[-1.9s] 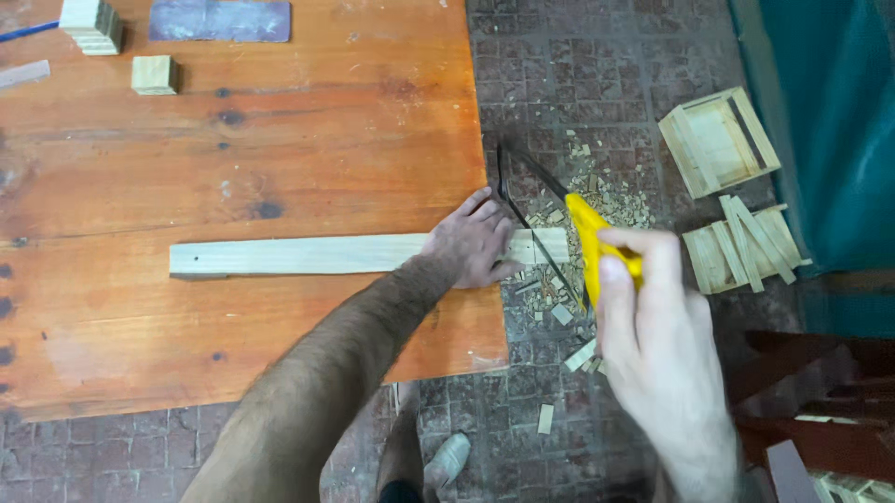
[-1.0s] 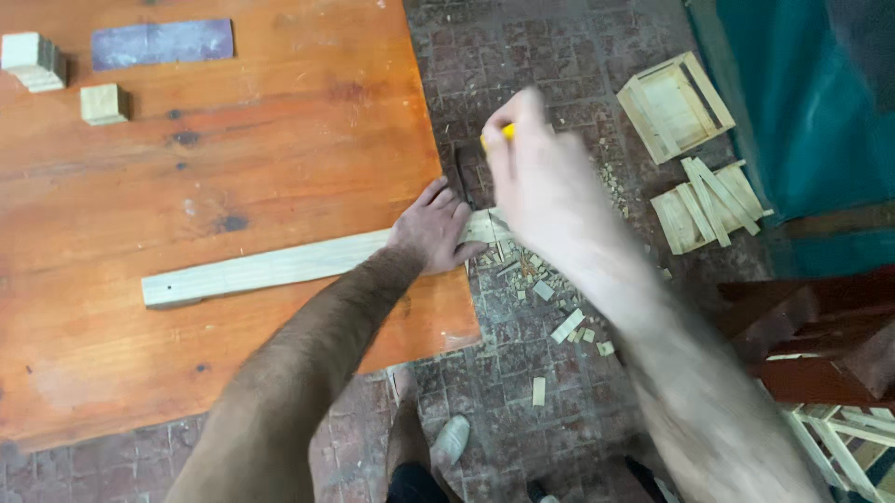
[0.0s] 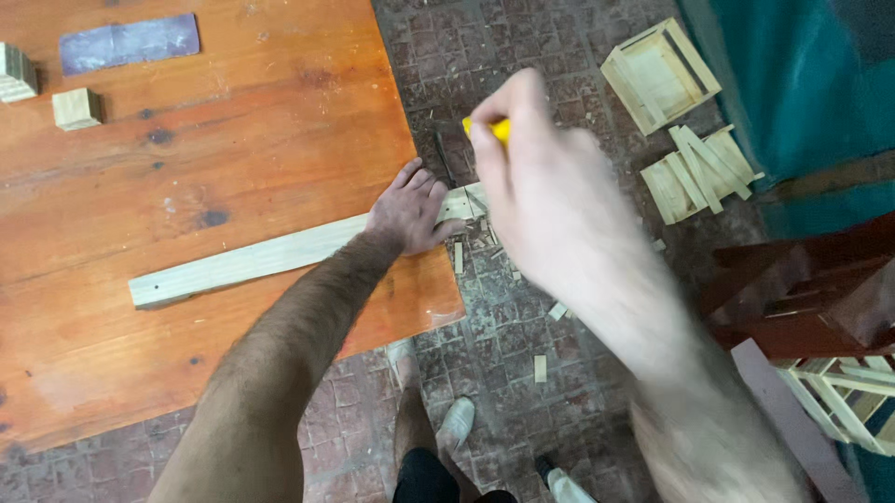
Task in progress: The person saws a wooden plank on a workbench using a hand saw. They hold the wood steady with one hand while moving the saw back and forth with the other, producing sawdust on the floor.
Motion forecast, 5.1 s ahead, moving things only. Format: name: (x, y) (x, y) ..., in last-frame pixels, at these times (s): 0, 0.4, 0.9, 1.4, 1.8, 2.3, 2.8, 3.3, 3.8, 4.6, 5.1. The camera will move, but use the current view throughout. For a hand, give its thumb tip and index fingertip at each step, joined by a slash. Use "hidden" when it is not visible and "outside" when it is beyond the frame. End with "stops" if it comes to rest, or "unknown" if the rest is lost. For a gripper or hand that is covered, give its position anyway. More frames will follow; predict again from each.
yellow-handled hacksaw: (481, 137) (476, 145) (472, 132) (454, 142) (453, 153) (454, 148) (451, 152) (448, 133) (423, 113) (439, 125) (446, 159)
right hand: (478, 138)/(485, 130) (475, 159)/(482, 145) (476, 122)/(482, 123) (449, 145)/(458, 136) (448, 165)/(456, 154) (450, 150)/(461, 147) (456, 167)/(467, 154) (459, 143)/(467, 128) (423, 126)/(437, 119) (443, 121)/(456, 111) (473, 178)/(481, 164)

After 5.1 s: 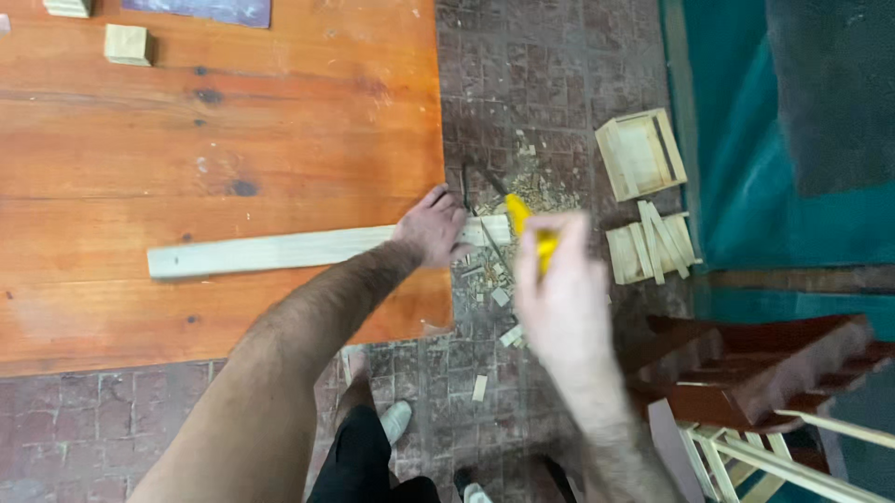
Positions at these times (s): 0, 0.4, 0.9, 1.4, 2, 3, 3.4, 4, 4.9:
yellow-handled hacksaw: (512, 218) (506, 288) (505, 206) (512, 293) (496, 333) (492, 254) (485, 265) (491, 242) (506, 244)
long pale wooden plank: (331, 246) (331, 245) (339, 247) (348, 241) (330, 264) (326, 250) (325, 244) (325, 249) (327, 237)
left hand: (477, 251)/(459, 219) (472, 248)/(452, 221) (462, 251)/(447, 223) (477, 232)/(451, 212) (468, 273)/(442, 226) (454, 255)/(450, 232) (452, 251)/(448, 233) (451, 260)/(450, 238) (455, 261)/(451, 239)
right hand: (530, 239)/(538, 230) (524, 382)/(514, 407) (524, 277)/(497, 305) (545, 394)/(524, 410) (520, 444)/(500, 455) (508, 337)/(485, 352) (497, 364)/(486, 383) (505, 329)/(477, 352) (497, 349)/(473, 361)

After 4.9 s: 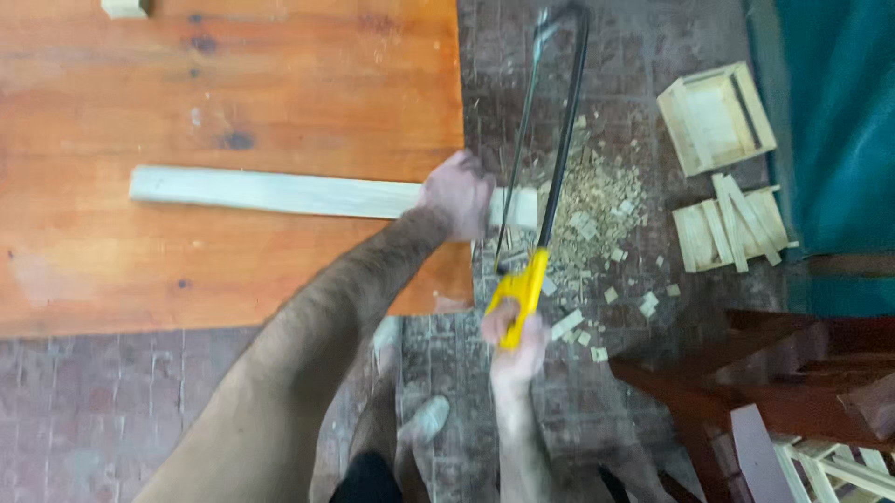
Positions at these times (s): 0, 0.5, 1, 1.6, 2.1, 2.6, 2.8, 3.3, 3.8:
yellow-handled hacksaw: (543, 189) (527, 152) (527, 163) (530, 223) (534, 225) (531, 239) (536, 199) (549, 224) (542, 156)
long pale wooden plank: (336, 196) (328, 196) (330, 201) (334, 199) (334, 193) (335, 195) (338, 193) (345, 203) (309, 217)
left hand: (484, 222)/(480, 197) (485, 209)/(477, 187) (493, 190)/(482, 193) (484, 198)/(480, 184) (480, 200)/(481, 182) (478, 198)/(480, 184) (495, 209)/(484, 184) (505, 198)/(494, 197) (466, 216)/(454, 172)
right hand: (532, 320)/(503, 337) (538, 269)/(503, 298) (537, 300)/(505, 321) (527, 371)/(524, 355) (528, 360)/(513, 355) (538, 363)/(519, 397) (552, 305)/(531, 325) (595, 311)/(583, 376) (605, 208)/(592, 227)

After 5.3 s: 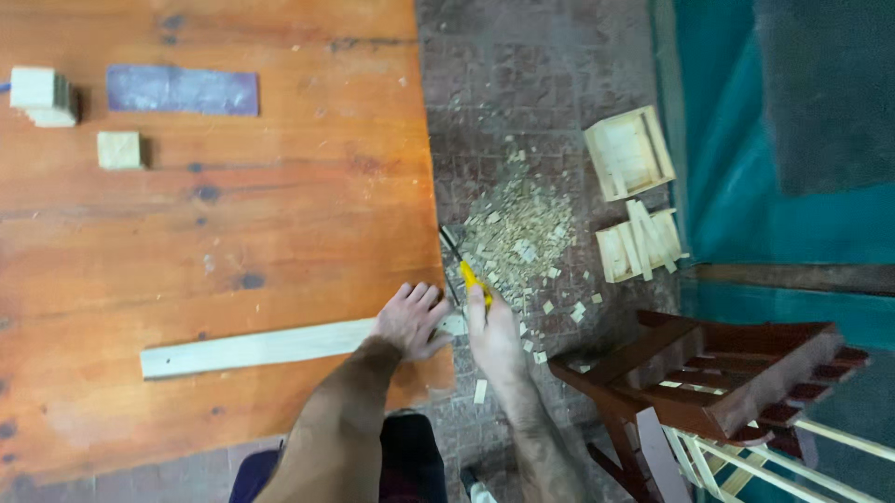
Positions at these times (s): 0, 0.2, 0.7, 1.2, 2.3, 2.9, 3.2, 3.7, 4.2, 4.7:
yellow-handled hacksaw: (464, 271) (492, 321) (465, 282) (468, 287) (468, 293) (492, 350) (480, 323) (499, 355) (477, 330) (505, 372)
right hand: (474, 285)/(473, 295) (528, 354)/(512, 381) (480, 306)/(468, 327) (475, 316)/(469, 339) (487, 302)/(475, 325) (522, 376)/(515, 404) (507, 357)/(497, 383) (539, 394)/(531, 431) (504, 368)/(490, 392) (539, 423)/(524, 452)

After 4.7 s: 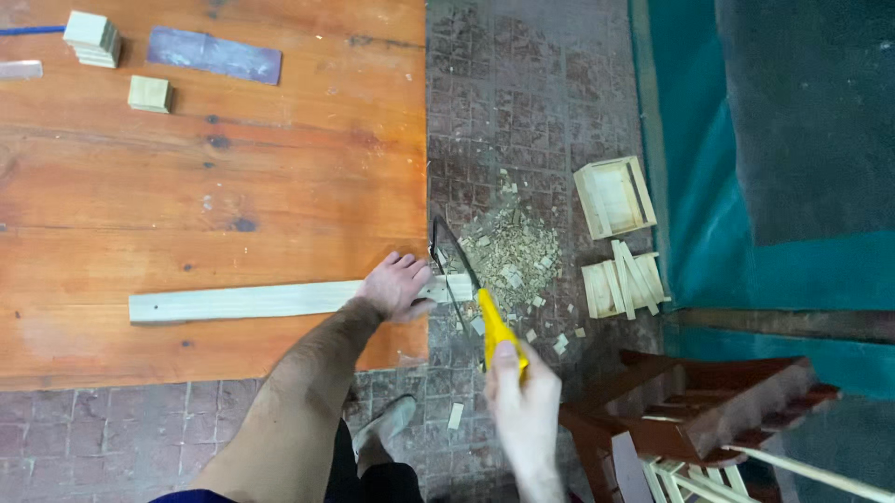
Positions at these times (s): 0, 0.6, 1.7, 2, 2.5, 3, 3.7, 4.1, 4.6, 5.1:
yellow-handled hacksaw: (478, 299) (502, 310) (545, 76) (562, 132) (553, 194) (564, 217) (557, 226) (510, 255) (468, 262) (459, 223)
long pale wooden plank: (303, 299) (314, 305) (325, 298) (326, 302) (322, 276) (322, 271) (318, 246) stops
left hand: (432, 305)/(423, 281) (441, 316)/(429, 290) (446, 322)/(436, 293) (449, 318)/(438, 293) (434, 261)/(427, 257) (428, 279)/(423, 252) (427, 251)/(426, 223) (425, 256)/(420, 226) (435, 256)/(428, 228) (438, 254)/(427, 227)
right hand: (505, 346)/(490, 377) (535, 321)/(510, 368) (528, 50)/(508, 98) (564, 104)/(544, 142) (580, 212)/(557, 230) (584, 238)/(564, 266) (587, 256)/(563, 279) (530, 306)/(513, 321) (477, 343)/(464, 347) (472, 294)/(453, 306)

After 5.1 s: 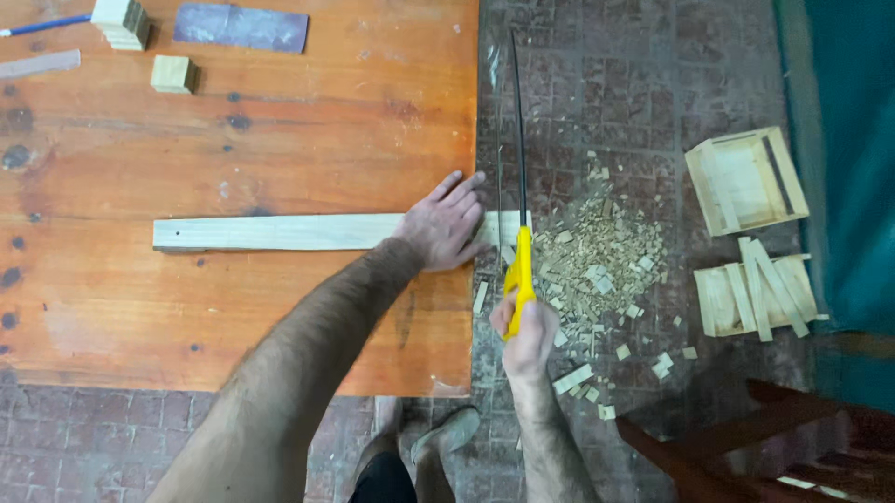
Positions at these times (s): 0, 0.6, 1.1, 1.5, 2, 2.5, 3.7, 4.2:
yellow-handled hacksaw: (515, 203) (523, 199) (522, 208) (517, 208) (518, 236) (531, 231) (521, 216) (501, 178)
long pale wooden plank: (343, 232) (345, 229) (344, 227) (341, 224) (343, 217) (357, 208) (347, 226) (347, 232)
left hand: (489, 246)/(476, 212) (491, 246)/(479, 208) (490, 245)/(477, 209) (492, 251)/(478, 211) (496, 241)/(485, 199) (496, 269)/(484, 229) (503, 257)/(485, 218) (501, 252)/(486, 215)
right hand: (531, 303)/(505, 317) (534, 315)/(505, 331) (535, 322)/(504, 337) (528, 302)/(495, 330) (527, 339)/(499, 344) (538, 295)/(517, 313) (552, 194)/(559, 199) (526, 160)/(527, 173)

